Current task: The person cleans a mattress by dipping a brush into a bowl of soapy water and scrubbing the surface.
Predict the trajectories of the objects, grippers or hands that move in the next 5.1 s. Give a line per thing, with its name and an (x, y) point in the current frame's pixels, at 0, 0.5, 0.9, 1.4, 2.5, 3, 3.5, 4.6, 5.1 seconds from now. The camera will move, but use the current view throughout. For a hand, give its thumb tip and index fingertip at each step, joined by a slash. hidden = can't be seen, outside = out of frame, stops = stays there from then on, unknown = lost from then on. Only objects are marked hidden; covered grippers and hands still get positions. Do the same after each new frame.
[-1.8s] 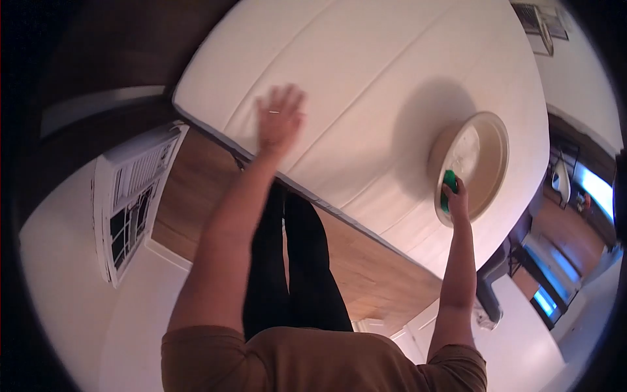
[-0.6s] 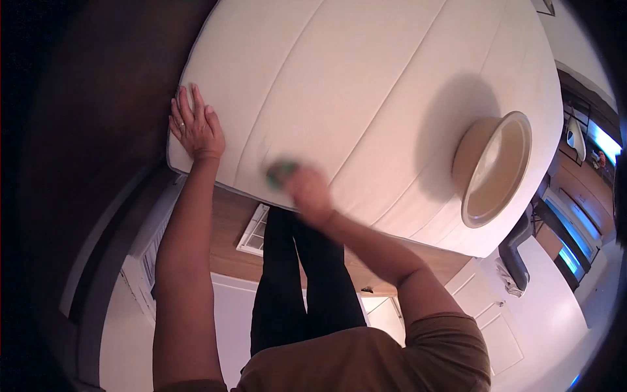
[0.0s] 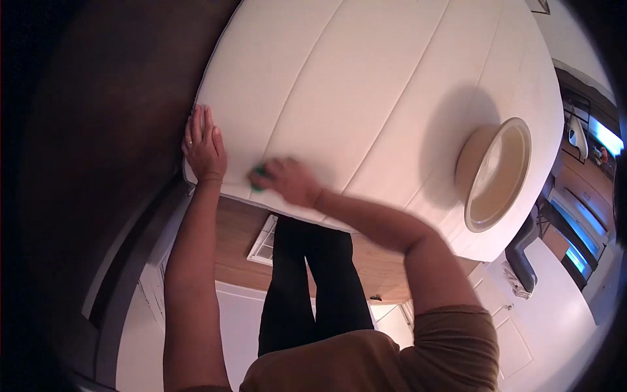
green scrub brush: (261, 177) (254, 190) (346, 54) (397, 52) (511, 177) (447, 205) (438, 168) (406, 87) (408, 128)
beige plastic basin: (494, 174) (494, 174) (494, 174) (494, 174) (494, 168) (456, 102) hidden hidden hidden
left hand: (217, 127)/(208, 105) (215, 128)/(206, 107) (218, 128)/(209, 107) (215, 127)/(206, 107) (472, 207)/(466, 191) (447, 134)/(431, 111) unknown
right hand: (286, 148)/(278, 135) (278, 138)/(278, 128) (355, 54)/(362, 48) (402, 62)/(402, 47) (509, 187)/(513, 173) (449, 212)/(456, 201) unknown

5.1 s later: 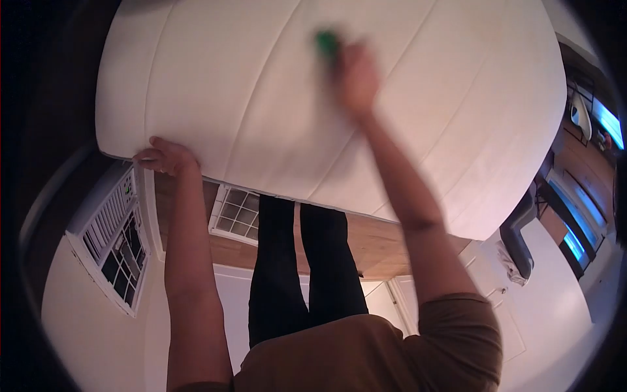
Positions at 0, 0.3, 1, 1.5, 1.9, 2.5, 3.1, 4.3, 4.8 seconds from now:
green scrub brush: (330, 47) (314, 133) (443, 39) (405, 161) (387, 49) (409, 77) (403, 142) (457, 70) (418, 95)
beige plastic basin: hidden outside outside outside (349, 66) (385, 93) (411, 149) stops
left hand: (152, 138)/(136, 160) (152, 137)/(135, 160) outside (220, 21)/(204, 16) (328, 146)/(289, 127) (340, 133)/(308, 115) (224, 147)/(190, 153) (248, 184)/(236, 194) (324, 195)/(308, 179)
right hand: (339, 67)/(339, 53) (323, 139)/(314, 123) (440, 52)/(443, 35) (400, 181)/(409, 153) (406, 62)/(402, 32) (428, 76)/(421, 48) (406, 151)/(398, 138) (439, 81)/(448, 73) (407, 111)/(403, 97)

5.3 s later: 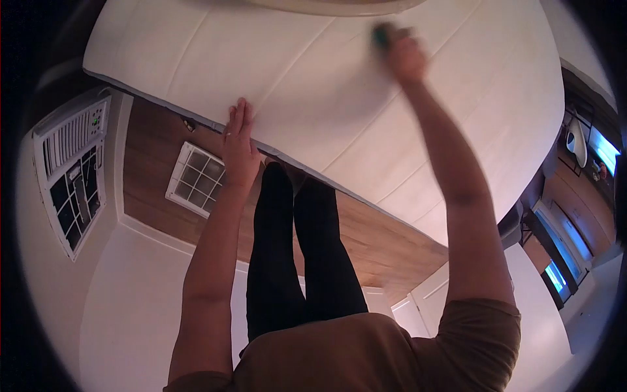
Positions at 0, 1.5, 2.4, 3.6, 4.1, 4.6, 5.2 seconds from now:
green scrub brush: (383, 37) (398, 58) (300, 102) outside (457, 9) (457, 3) outside
beige plastic basin: (335, 6) (335, 6) (335, 6) (335, 6) (335, 6) outside outside
left hand: (247, 136)/(248, 102) (247, 134)/(249, 101) (241, 135)/(245, 101) (243, 138)/(237, 97) (259, 119)/(255, 80) outside outside
right hand: (374, 53)/(367, 37) (395, 69)/(387, 56) (313, 112)/(301, 100) outside (442, 15)/outside (449, 14)/(452, 3) outside

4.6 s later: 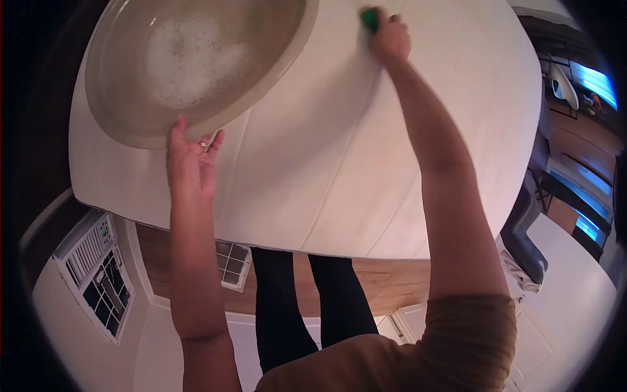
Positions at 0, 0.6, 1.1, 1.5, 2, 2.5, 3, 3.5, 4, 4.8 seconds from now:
green scrub brush: (371, 20) (354, 1) outside (254, 122) (245, 164) (278, 206) (284, 213) (261, 207) (263, 167) (263, 175)
beige plastic basin: (194, 61) (204, 29) (198, 26) (191, 27) (162, 51) stops
left hand: (179, 118)/(190, 112) (164, 100)/(178, 92) (154, 91)/(168, 87) (152, 87)/(169, 83) (228, 164)/(216, 145) (231, 208)/(224, 174) (228, 211)/(223, 174) (221, 217)/(213, 178) (217, 240)/(206, 206) (210, 205)/(227, 180)
right hand: (367, 39)/(366, 23) (352, 17)/(351, 1) (316, 12)/(315, 4) (270, 119)/(257, 112) (258, 151)/(244, 142) (293, 193)/(275, 184) (300, 200)/(285, 189) (277, 204)/(266, 188) (276, 177)/(273, 156) (270, 189)/(265, 163)

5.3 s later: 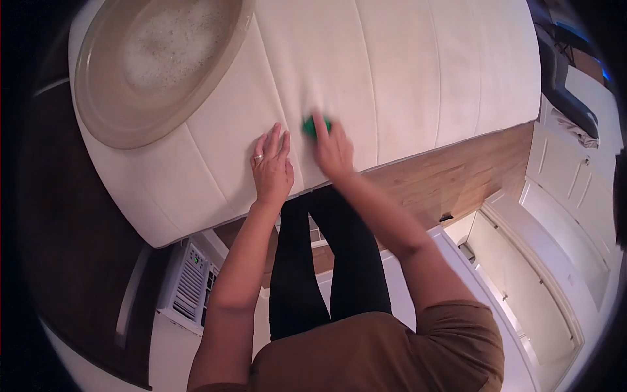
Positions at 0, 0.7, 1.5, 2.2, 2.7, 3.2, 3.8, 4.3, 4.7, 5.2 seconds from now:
green scrub brush: (316, 126) (333, 159) (328, 153) (324, 147) (336, 122) (339, 81) (381, 145) (375, 82) (365, 63) (352, 40)
left hand: (283, 162)/(287, 134) (342, 170)/(323, 146) (273, 8)/outside (321, 144)/(319, 124) (335, 129)/(336, 108) (342, 93)/(342, 73) (375, 141)/(379, 119) (373, 88)/(377, 68) (332, 6)/outside (348, 52)/(349, 39)
right hand: (321, 131)/(316, 109) (334, 177)/(347, 135) (395, 100)/(388, 79) (397, 98)/(394, 76) (404, 105)/(401, 82) (445, 109)/(448, 91) (452, 118)/(455, 101) (455, 120)/(458, 103) (445, 110)/(444, 92) (426, 110)/(422, 92)

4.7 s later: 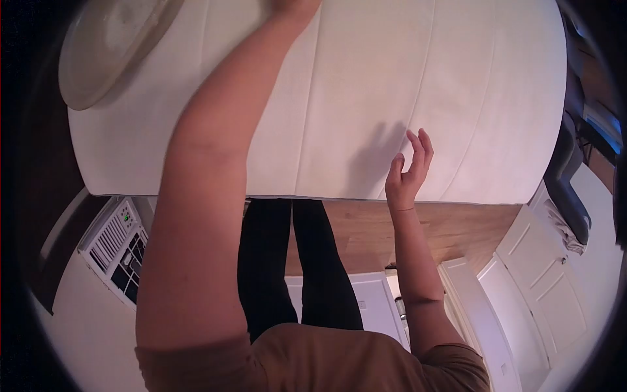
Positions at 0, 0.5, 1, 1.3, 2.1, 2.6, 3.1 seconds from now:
green scrub brush: (312, 71) (307, 39) (270, 94) (262, 132) (213, 48) (242, 186) (111, 4)
left hand: outside (297, 53)/(305, 38) (258, 106)/(279, 89) (262, 139)/(273, 115) (215, 61)/(215, 43) (252, 189)/(246, 161) (94, 83)/(111, 77)
right hand: (401, 158)/(406, 135) (373, 151)/(373, 126) (368, 146)/(367, 118) (371, 153)/(372, 126) (355, 141)/(352, 113) (265, 198)/(268, 172) unknown

